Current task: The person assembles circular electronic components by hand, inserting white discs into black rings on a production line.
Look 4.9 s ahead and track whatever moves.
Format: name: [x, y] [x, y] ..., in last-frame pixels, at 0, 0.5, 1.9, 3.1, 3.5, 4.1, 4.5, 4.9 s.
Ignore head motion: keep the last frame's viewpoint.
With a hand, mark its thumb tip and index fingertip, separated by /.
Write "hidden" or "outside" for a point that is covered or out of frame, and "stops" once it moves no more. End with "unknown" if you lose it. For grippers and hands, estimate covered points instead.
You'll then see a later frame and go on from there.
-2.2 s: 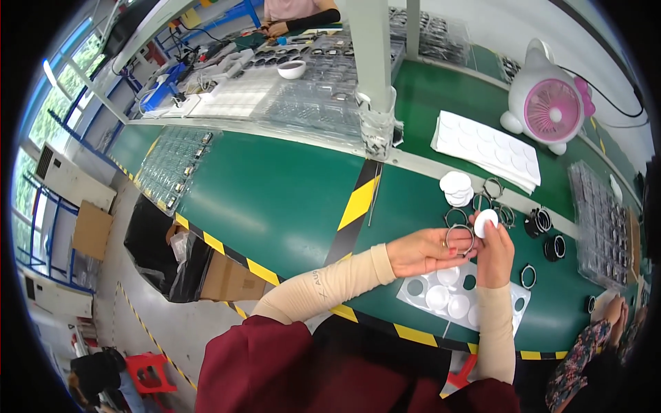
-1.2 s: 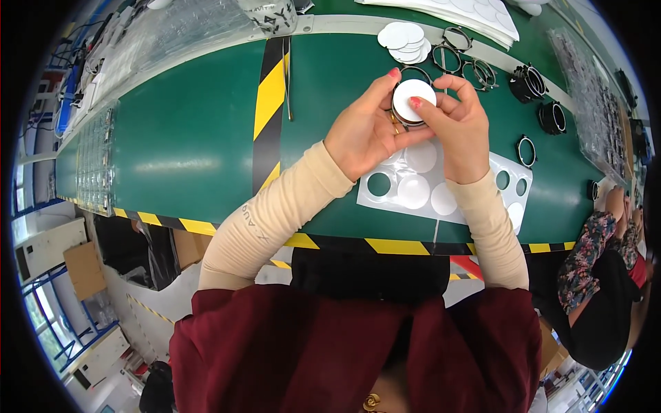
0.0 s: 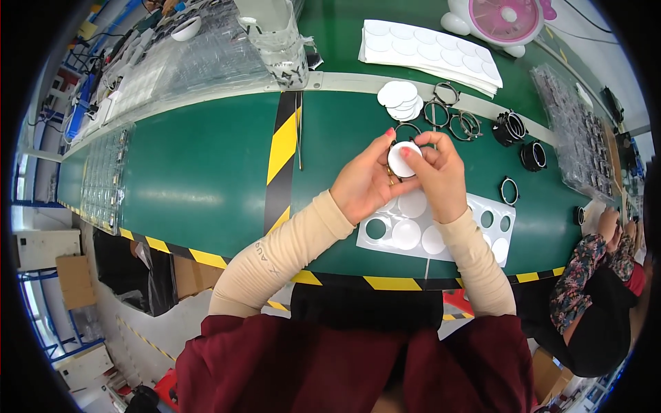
black and silver metal ring: [404, 161] [408, 160] [373, 128] [398, 149] [401, 149] [375, 127] stops
white disc: [405, 159] [407, 159] [413, 84] [396, 93] stops
left hand: [390, 131]/[409, 140] [393, 130]/[413, 139] [351, 105]/[367, 128] [380, 121]/[405, 129] [380, 123]/[405, 133] [353, 110]/[382, 112] [351, 109]/[373, 112] [358, 111]/[380, 105]
right hand: [403, 153]/[413, 145] [395, 166]/[400, 144] [422, 94]/[428, 84] [392, 144]/[388, 125] [411, 138]/[395, 120] [427, 127]/[419, 107] [407, 139]/[400, 125] [390, 153]/[387, 131]

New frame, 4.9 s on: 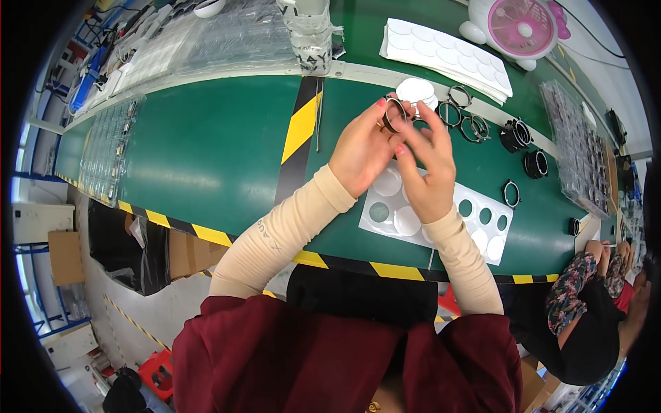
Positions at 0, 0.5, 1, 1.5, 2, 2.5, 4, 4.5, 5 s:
black and silver metal ring: [395, 115] [427, 144] [430, 143] [429, 145] [427, 147] [433, 143] [514, 191] stops
left hand: [380, 102]/[401, 99] [403, 118]/[428, 124] [408, 123]/[434, 135] [409, 128]/[433, 133] [406, 126]/[429, 134] [412, 136]/[430, 129] [425, 154]/[439, 163] [402, 147]/[408, 140] [378, 209]/[390, 185]
right hand: [407, 145]/[407, 123] [439, 135]/[433, 116] [427, 136]/[428, 117] [440, 137]/[431, 119] [429, 137]/[422, 125] [433, 136]/[429, 126] [509, 193]/[526, 176] [437, 201]/[467, 163] [412, 207]/[395, 161]

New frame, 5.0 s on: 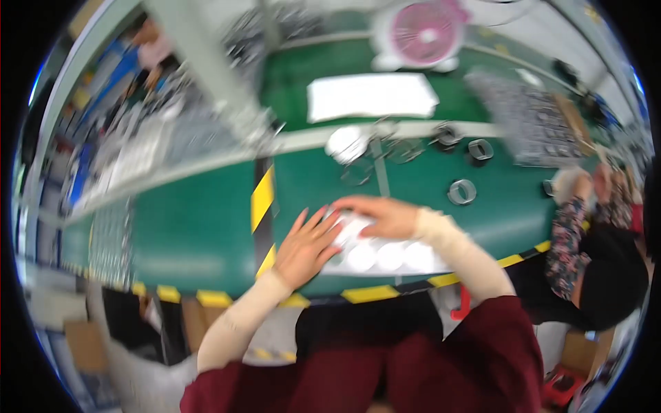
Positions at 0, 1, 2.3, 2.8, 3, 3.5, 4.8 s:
black and silver metal ring: [356, 172] [315, 190] [346, 191] [346, 184] [341, 190] [365, 195] [366, 196]
white disc: hidden hidden [374, 173] [372, 170] [359, 179] [367, 192] [367, 194]
left hand: [336, 250]/[339, 227] [312, 191]/[311, 186] [322, 172]/[353, 180] [323, 172]/[351, 173] [321, 174]/[349, 175] [343, 176]/[367, 179] [346, 176]/[364, 185]
right hand: [362, 239]/[333, 207] [345, 255]/[341, 249] [379, 171]/[375, 166] [378, 168]/[373, 167] [366, 175]/[361, 173] [370, 191]/[374, 177] [369, 193]/[377, 183]

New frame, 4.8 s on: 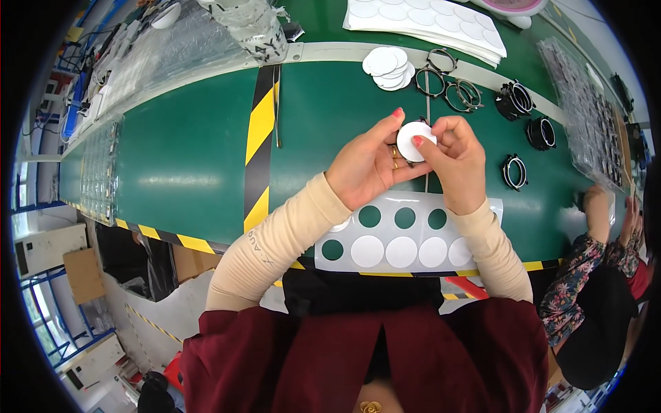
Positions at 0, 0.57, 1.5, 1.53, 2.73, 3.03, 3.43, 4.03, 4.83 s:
black and silver metal ring: [415, 144] [418, 147] [411, 131] [411, 129] [518, 171] stops
white disc: hidden hidden hidden hidden [483, 247] [473, 241] [458, 233] [469, 235] [479, 216]
white disc: [461, 252] [461, 252] [461, 252] [461, 252] [461, 252] [452, 251] [431, 231] [459, 236] [459, 236]
white backing sheet with round holes: [413, 234] [413, 234] [413, 234] [413, 234] [413, 234] [402, 226] [393, 202] [413, 202] [413, 202]
left hand: [395, 110]/[415, 128] [399, 113]/[426, 127] [392, 107]/[411, 117] [391, 105]/[409, 117] [408, 126]/[428, 141] [408, 234]/[399, 213] [381, 207]/[374, 181] [441, 111]/[442, 106] [428, 101]/[434, 96]
right hand: [420, 140]/[433, 131] [397, 148]/[404, 127] [423, 140]/[422, 105] [422, 137]/[421, 106] [511, 178]/[532, 153] [465, 243]/[481, 205] [466, 249]/[462, 211] [466, 246]/[468, 235] [479, 226]/[475, 215]

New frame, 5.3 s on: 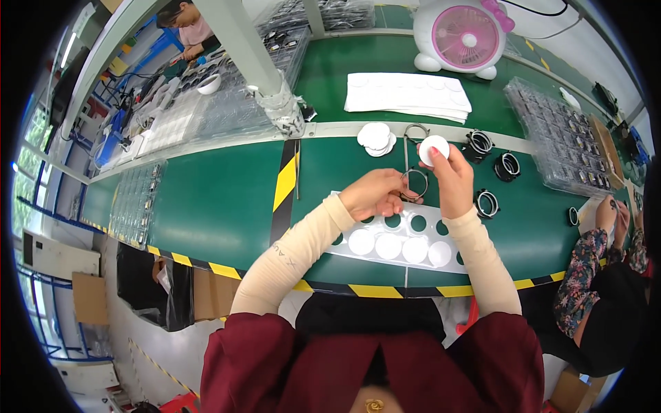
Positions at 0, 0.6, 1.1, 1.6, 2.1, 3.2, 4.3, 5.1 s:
black and silver metal ring: [414, 184] [392, 187] [394, 191] [397, 193] [399, 194] [390, 181] [485, 202] [485, 202]
white disc: [434, 151] [396, 188] [396, 189] [396, 192] [397, 192] [379, 139] [372, 137] [372, 137]
white disc: [440, 254] [440, 254] [440, 254] [440, 254] [440, 254] [440, 254] [425, 257] [446, 273]
left hand: [402, 182]/[405, 184] [374, 165]/[395, 172] [379, 168]/[397, 177] [382, 171]/[396, 180] [382, 171]/[400, 180] [373, 175]/[376, 181] [395, 248]/[388, 231] [417, 201]/[417, 194]
right hand: [435, 155]/[427, 150] [396, 184]/[402, 176] [396, 185]/[407, 171] [391, 187]/[398, 174] [386, 193]/[388, 183] [387, 138]/[392, 126] [433, 258]/[438, 216] [439, 286]/[442, 275]

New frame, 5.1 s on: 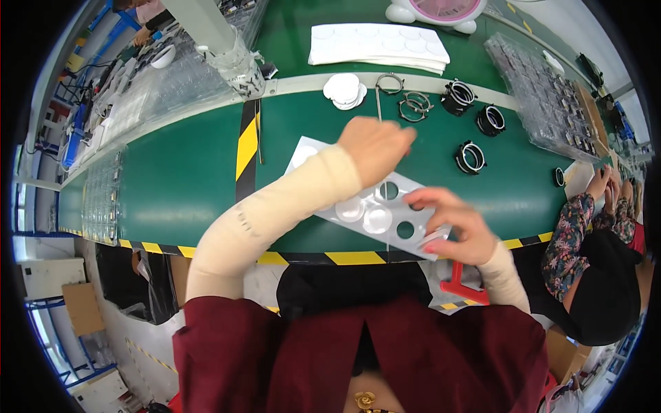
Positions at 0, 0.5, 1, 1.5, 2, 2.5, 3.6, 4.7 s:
black and silver metal ring: [415, 105] [413, 118] [359, 139] [358, 144] [359, 147] [362, 150] [341, 131] [358, 138]
white disc: [435, 237] [416, 204] [380, 116] [357, 140] [357, 144] [359, 148] [338, 138] [333, 88]
left hand: [395, 157]/[395, 149] [407, 108]/[405, 103] [345, 125]/[370, 130] [339, 120]/[358, 130] [340, 122]/[361, 133] [342, 124]/[364, 131] [320, 120]/[336, 126] [335, 123]/[370, 123]
right hand: [426, 251]/[428, 239] [414, 213]/[411, 203] [385, 115]/[379, 116] [362, 140]/[371, 126] [361, 145]/[371, 131] [352, 142]/[353, 134] [360, 133]/[360, 124] [364, 128]/[356, 116]

